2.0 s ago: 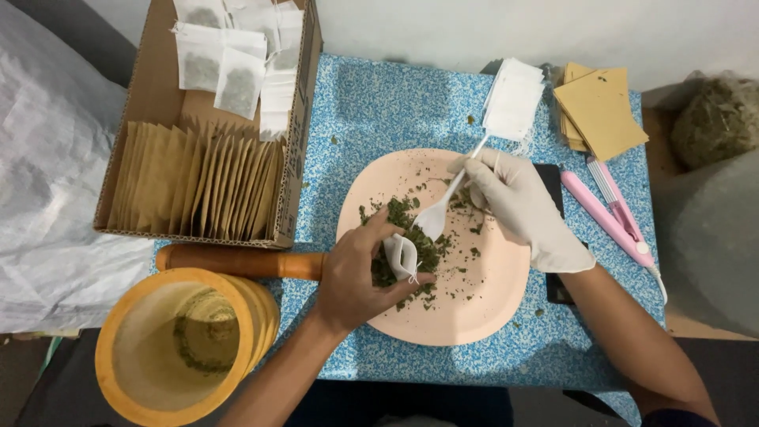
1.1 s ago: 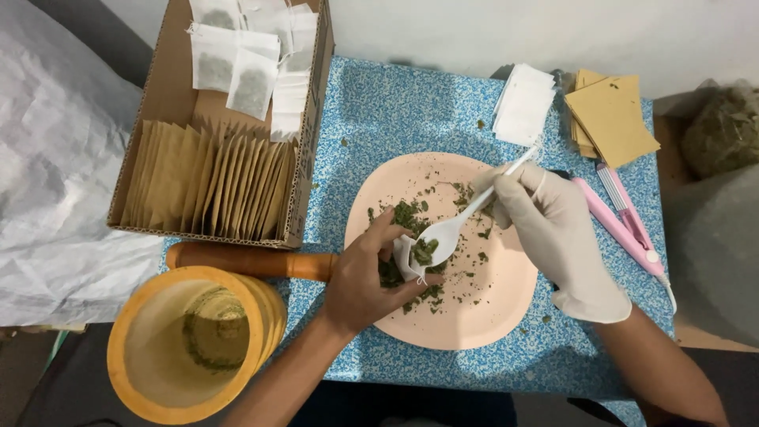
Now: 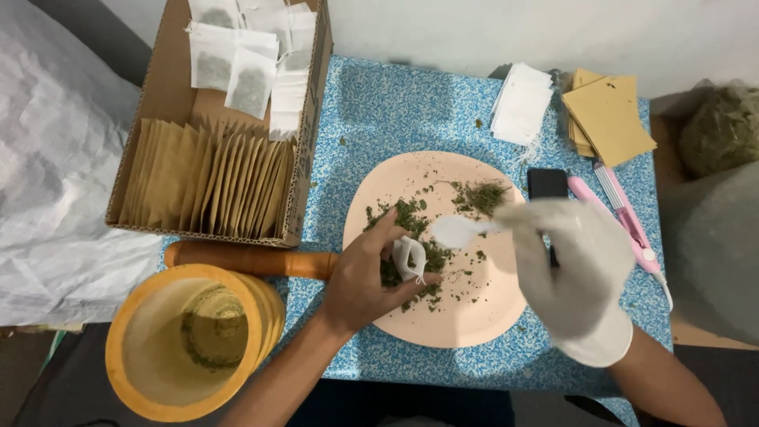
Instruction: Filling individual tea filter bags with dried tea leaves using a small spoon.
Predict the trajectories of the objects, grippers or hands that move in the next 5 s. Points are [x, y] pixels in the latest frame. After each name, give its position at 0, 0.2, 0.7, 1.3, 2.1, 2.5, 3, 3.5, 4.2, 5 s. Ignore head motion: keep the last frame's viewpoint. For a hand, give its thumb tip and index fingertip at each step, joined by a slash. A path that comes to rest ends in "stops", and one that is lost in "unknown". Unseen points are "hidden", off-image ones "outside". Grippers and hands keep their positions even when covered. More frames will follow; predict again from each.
white plastic spoon: [484, 228] [478, 201] [442, 214] [478, 193] [467, 243] [482, 223] [474, 192] [440, 216] [477, 199] [464, 258]
left hand: [438, 284]/[398, 210] [434, 271]/[399, 208] [440, 276]/[407, 217] [432, 275]/[396, 210] [435, 271]/[400, 209] [437, 281]/[408, 238] [438, 274]/[401, 213] [438, 274]/[403, 212] [436, 276]/[403, 214] [438, 270]/[396, 202]
right hand: [524, 216]/[503, 228] [476, 189]/[476, 197] [455, 188]/[442, 207] [507, 159]/[480, 176] [497, 230]/[478, 242] [534, 204]/[505, 210] [483, 181]/[466, 185] [459, 190]/[442, 208] [506, 156]/[481, 180] [489, 249]/[469, 247]

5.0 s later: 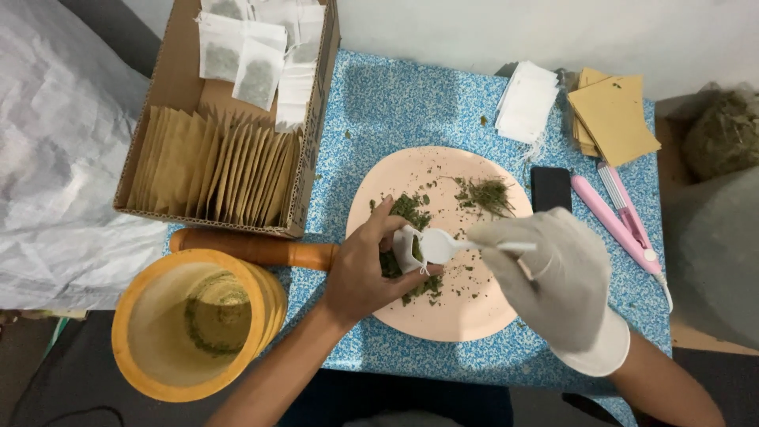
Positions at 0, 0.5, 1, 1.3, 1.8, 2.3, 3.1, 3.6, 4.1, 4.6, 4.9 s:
white plastic spoon: [467, 246] [509, 242] [466, 295] stops
white tea filter bag with leaves: [409, 249] [408, 240] [405, 220] [469, 212] [570, 158] [530, 125] [559, 126] [556, 120] [561, 124] [548, 128] [564, 118]
left hand: [441, 260]/[401, 191] [432, 260]/[407, 207] [395, 217]/[413, 190] [449, 204]/[481, 178] [580, 161]/[610, 112] [564, 66]/[582, 34] [595, 92]/[576, 102] [570, 164]/[539, 160] [563, 175]/[553, 168] [570, 134]/[539, 160] [558, 168]/[542, 164]
right hand: [492, 238]/[472, 236] [547, 240]/[532, 233] [482, 329]/[473, 304] [535, 322]/[496, 278] [598, 149]/[589, 127] [555, 122]/[553, 104] [606, 107]/[577, 106] [622, 99]/[576, 110] [632, 97]/[587, 107] [611, 101]/[583, 89] [620, 107]/[596, 118]

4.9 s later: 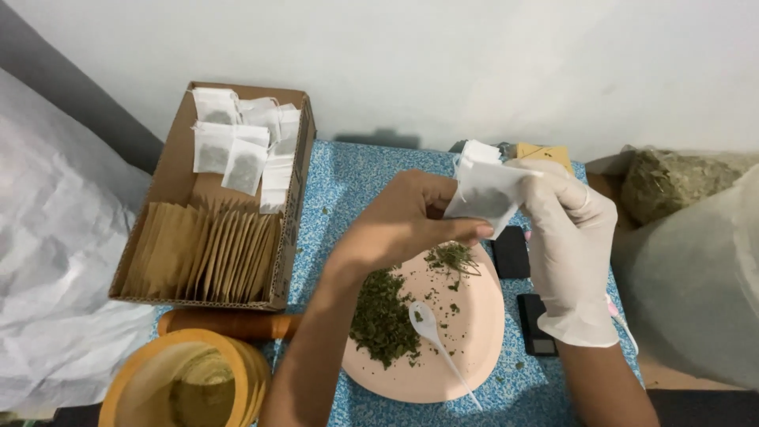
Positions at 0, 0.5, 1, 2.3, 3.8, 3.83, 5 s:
white tea filter bag with leaves: [487, 197] [475, 244] [219, 150] [232, 149] [225, 146] [225, 146] [215, 148]
left hand: [489, 236]/[478, 233] [468, 286]/[462, 280] [190, 135]/[188, 119] [198, 111]/[211, 115] [216, 166]/[217, 141] [216, 166]/[217, 140] [459, 184]/[465, 186]
right hand: [527, 186]/[510, 196] [516, 240]/[497, 263] [227, 170]/[182, 97] [244, 111]/[256, 113] [249, 175]/[247, 147] [248, 173]/[248, 147] [547, 201]/[545, 209]

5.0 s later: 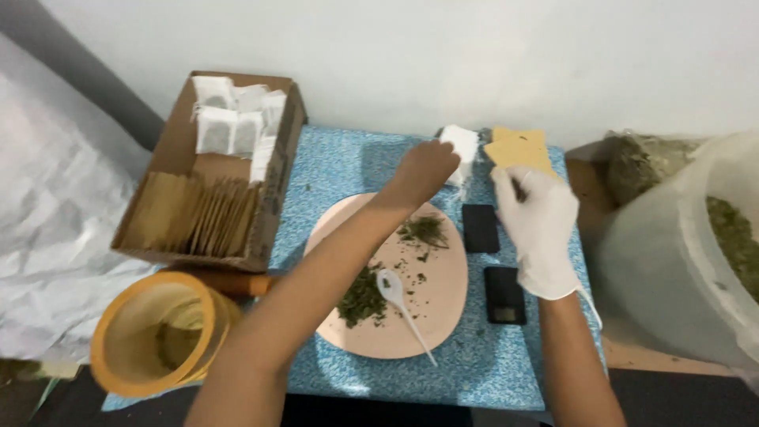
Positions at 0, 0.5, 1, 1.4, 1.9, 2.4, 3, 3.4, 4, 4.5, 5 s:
empty white tea filter bag: [458, 149] [454, 150] [446, 171] [375, 317] [368, 304] [379, 298] [390, 305] [387, 295] [395, 289] [389, 283] [390, 283]
left hand: [435, 167]/[441, 169] [427, 181]/[440, 178] [455, 191]/[445, 203] [376, 319]/[374, 318] [379, 299]/[375, 303] [380, 306]/[379, 297] [393, 305]/[388, 303] [395, 297]/[385, 295] [398, 295]/[391, 284] [410, 298]/[408, 248] [422, 295]/[424, 241]
right hand: [499, 174]/[498, 183] [519, 186]/[516, 199] [478, 221]/[490, 190] [382, 315]/[383, 294] [396, 298]/[397, 284] [399, 292]/[394, 292] [407, 291]/[407, 297] [410, 295]/[404, 300] [402, 288]/[409, 285] [411, 263]/[423, 282] [410, 263]/[403, 266]

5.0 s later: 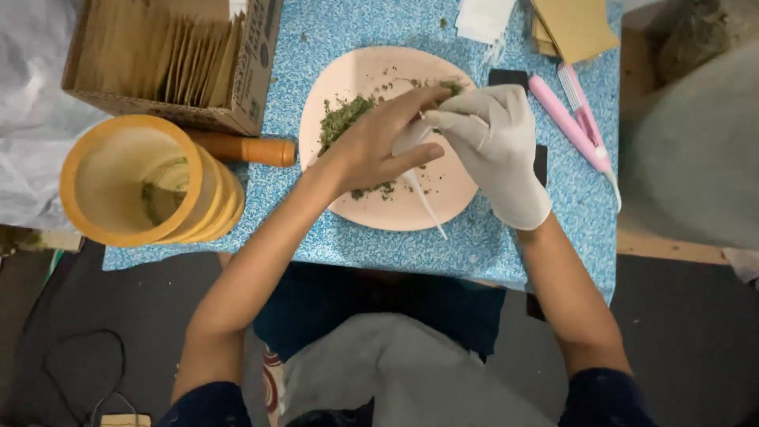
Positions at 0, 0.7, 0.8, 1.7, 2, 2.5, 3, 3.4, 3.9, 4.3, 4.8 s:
empty white tea filter bag: [412, 135] [419, 112] [420, 112] [421, 107] [421, 109] [418, 123] [437, 140] [448, 164] [432, 152] [430, 154] [436, 152]
left hand: [451, 146]/[456, 85] [450, 133]/[442, 46] [453, 137]/[445, 48] [444, 139]/[450, 44] [443, 138]/[447, 44] [440, 157]/[448, 65] [430, 138]/[447, 131] [416, 133]/[449, 125] [429, 131]/[441, 126] [433, 130]/[441, 131] [430, 130]/[435, 127]
right hand: [436, 114]/[428, 116] [450, 95]/[444, 112] [452, 100]/[459, 126] [472, 100]/[438, 104] [441, 100]/[433, 110] [434, 113]/[432, 121] [442, 128]/[442, 128] [435, 131]/[444, 132] [437, 132]/[436, 141] stops

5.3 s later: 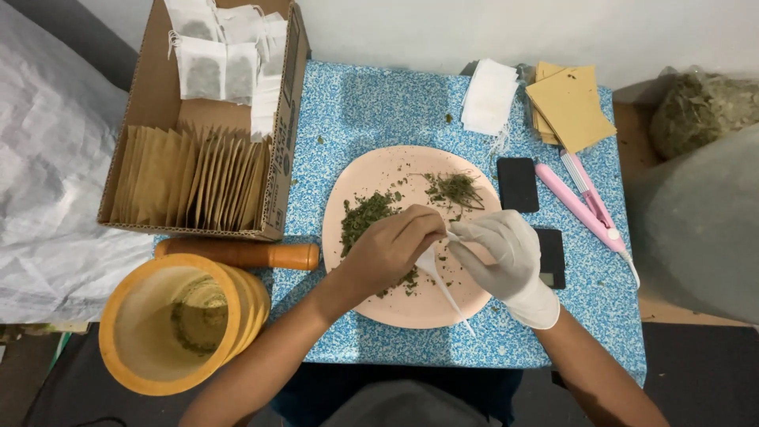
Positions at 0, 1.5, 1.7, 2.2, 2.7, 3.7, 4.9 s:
empty white tea filter bag: [436, 243] [445, 218] [458, 224] [459, 247] [436, 266] [431, 243] [432, 196]
left hand: [441, 231]/[452, 226] [415, 199]/[419, 190] [424, 202]/[427, 202] [442, 236]/[454, 229] [443, 239]/[455, 228] [444, 265]/[447, 214] [434, 226]/[433, 234]
right hand: [453, 241]/[457, 228] [460, 228]/[463, 225] [525, 236]/[485, 238] [466, 237]/[459, 218] [461, 251]/[457, 239] [475, 234]/[456, 238] [442, 230]/[453, 224]

